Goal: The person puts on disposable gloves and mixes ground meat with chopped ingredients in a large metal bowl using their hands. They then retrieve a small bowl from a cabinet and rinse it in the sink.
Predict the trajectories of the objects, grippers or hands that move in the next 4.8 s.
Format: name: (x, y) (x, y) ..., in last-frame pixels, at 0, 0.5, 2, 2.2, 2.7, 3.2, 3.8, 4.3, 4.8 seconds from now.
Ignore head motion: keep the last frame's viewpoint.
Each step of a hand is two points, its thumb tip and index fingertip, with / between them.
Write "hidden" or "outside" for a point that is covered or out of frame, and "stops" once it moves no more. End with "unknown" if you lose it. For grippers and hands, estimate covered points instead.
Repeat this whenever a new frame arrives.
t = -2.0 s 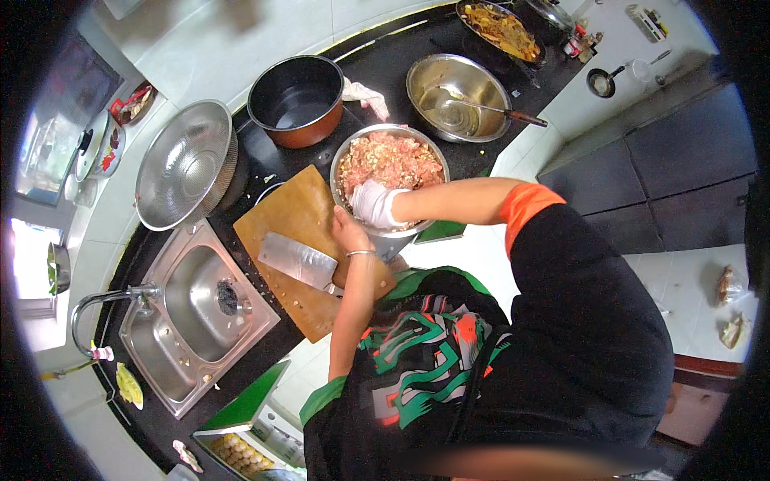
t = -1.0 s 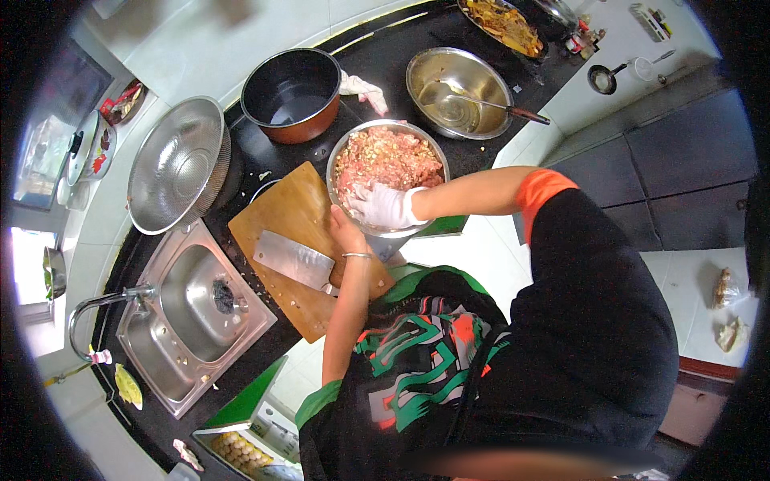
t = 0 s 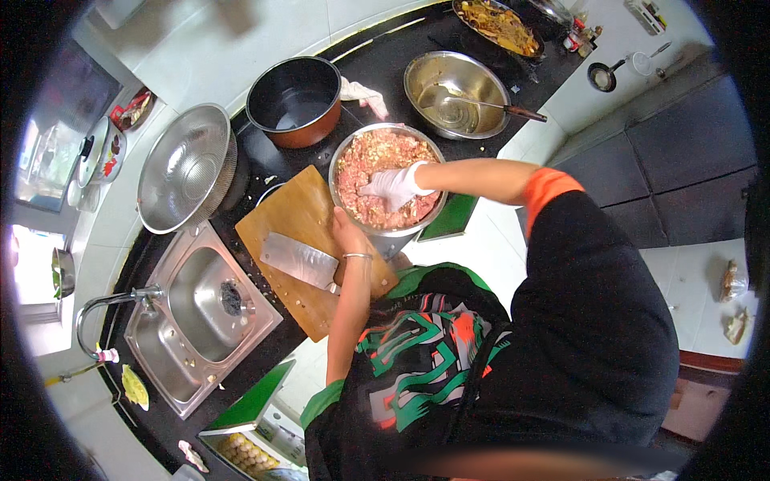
ground meat mixture: (385, 176) (388, 180) (392, 178) (385, 190) (392, 190) (384, 188) (390, 193) (389, 183) (387, 195)
right hand: (391, 205)/(373, 194) (412, 213)/(402, 198) (384, 198)/(378, 194) (377, 181)/(372, 177) (355, 183)/(358, 179) (392, 195)/(372, 186) (369, 176)/(369, 166) (384, 200)/(371, 188) (402, 159)/(404, 154)

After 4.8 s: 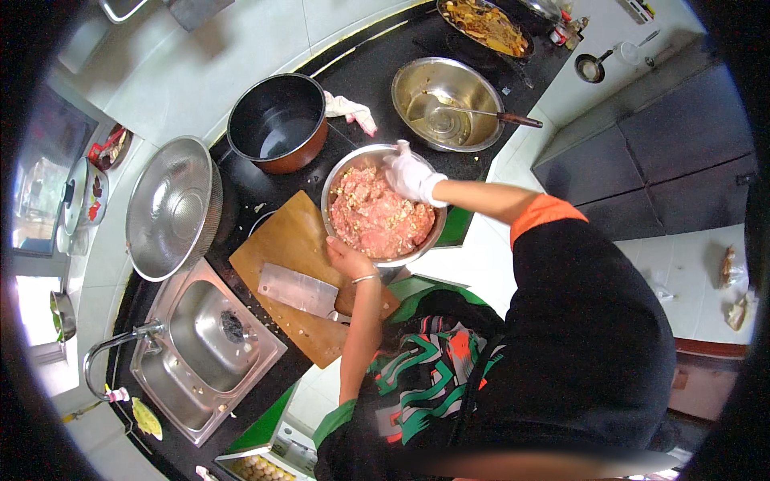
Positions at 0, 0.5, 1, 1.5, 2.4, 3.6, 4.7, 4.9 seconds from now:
right hand: (393, 174)/(395, 169) (361, 198)/(364, 191) (380, 171)/(382, 167) (364, 179)/(365, 177) (381, 205)/(370, 198) (385, 224)/(374, 205) (395, 198)/(390, 192) (370, 208)/(374, 196)

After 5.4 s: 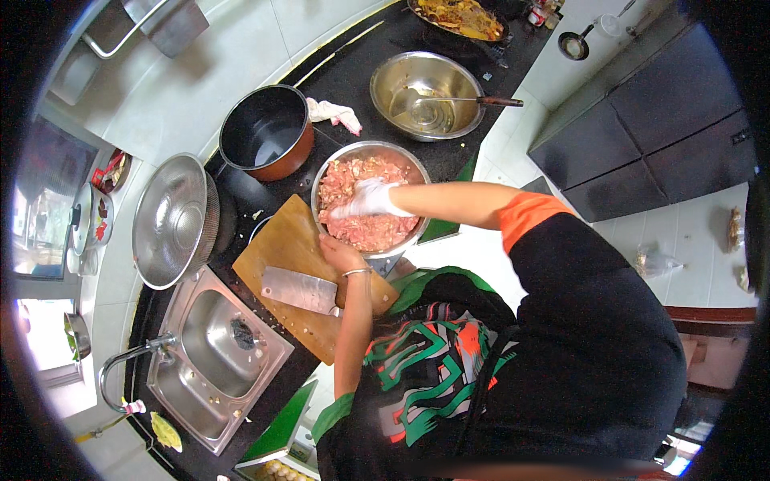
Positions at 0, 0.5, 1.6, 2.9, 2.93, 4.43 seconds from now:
right hand: (343, 219)/(364, 200) (339, 212)/(354, 198) (366, 206)/(360, 191) (375, 172)/(381, 183) (372, 172)/(378, 182) (348, 177)/(348, 176)

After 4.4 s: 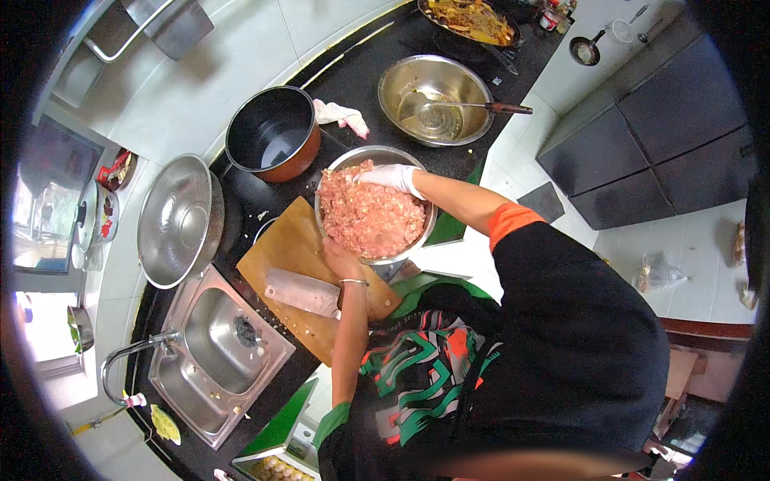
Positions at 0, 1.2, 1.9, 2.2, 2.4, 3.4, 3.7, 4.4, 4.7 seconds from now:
right hand: (354, 182)/(355, 180) (372, 224)/(379, 218) (337, 193)/(342, 187) (364, 213)/(361, 204) (385, 216)/(382, 210) (377, 219)/(366, 210) (378, 204)/(372, 193) (366, 212)/(350, 205) (384, 215)/(372, 201)

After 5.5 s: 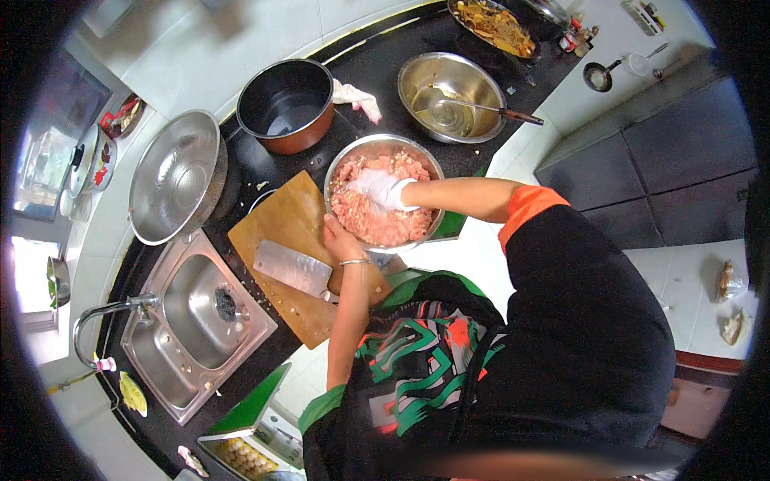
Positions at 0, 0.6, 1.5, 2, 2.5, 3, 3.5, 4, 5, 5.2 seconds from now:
ground meat mixture: (380, 201) (381, 203) (380, 200) (379, 198) (381, 196) (380, 194) (380, 194) (384, 185) (381, 190) (384, 183)
right hand: (362, 204)/(351, 186) (359, 200)/(341, 187) (378, 200)/(356, 189) (391, 199)/(374, 192) (384, 218)/(368, 192) (364, 207)/(353, 189) (369, 215)/(355, 193) (370, 220)/(355, 211) (369, 223)/(335, 201) (368, 224)/(346, 205)

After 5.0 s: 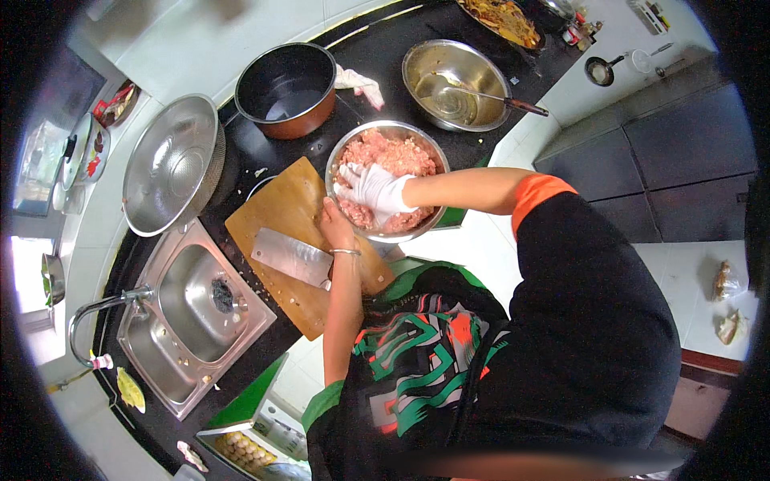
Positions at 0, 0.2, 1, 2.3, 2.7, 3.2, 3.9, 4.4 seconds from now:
right hand: (372, 210)/(338, 186) (370, 211)/(348, 191) (380, 182)/(353, 177) (391, 196)/(373, 193) (376, 206)/(368, 204) (359, 206)/(364, 202) (389, 187)/(380, 180) (376, 199)/(379, 200)

